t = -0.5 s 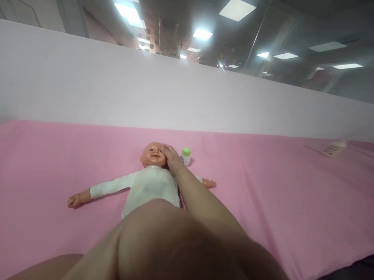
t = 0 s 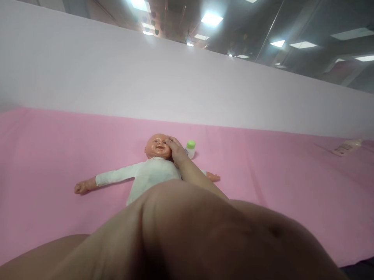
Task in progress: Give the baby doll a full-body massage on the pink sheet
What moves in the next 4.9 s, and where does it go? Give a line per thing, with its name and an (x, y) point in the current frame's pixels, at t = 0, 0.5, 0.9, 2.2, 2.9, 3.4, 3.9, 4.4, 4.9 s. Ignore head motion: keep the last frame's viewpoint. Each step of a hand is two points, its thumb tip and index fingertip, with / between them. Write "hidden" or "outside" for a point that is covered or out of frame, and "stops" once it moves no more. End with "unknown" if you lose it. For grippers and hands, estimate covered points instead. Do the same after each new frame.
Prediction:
baby doll in white outfit: (155, 180) (158, 185) stops
right hand: (166, 140)/(166, 137) (166, 140)/(166, 138) (161, 141)/(165, 138) (158, 145)/(164, 138) (161, 141)/(166, 138) (167, 143)/(167, 138) (159, 142)/(166, 138) (163, 142)/(166, 139) (165, 144)/(164, 135)

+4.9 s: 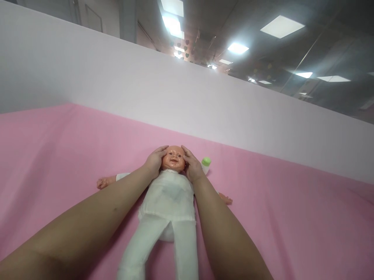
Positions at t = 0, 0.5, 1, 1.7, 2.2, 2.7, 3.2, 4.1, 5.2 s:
baby doll in white outfit: (169, 198) (170, 199) (169, 197) (167, 189) (166, 187) stops
left hand: (170, 151)/(170, 146) (175, 154)/(172, 148) (172, 151)/(172, 148) (175, 154)/(172, 150) (175, 158)/(171, 148) (172, 154)/(166, 155) (167, 150)/(166, 152) (172, 154)/(167, 152) (172, 154)/(167, 152)
right hand: (183, 156)/(182, 147) (177, 155)/(182, 148) (182, 154)/(182, 147) (182, 151)/(182, 147) (170, 161)/(187, 146) (174, 156)/(179, 150) (180, 152)/(181, 149) (174, 155)/(183, 148) (173, 156)/(180, 148)

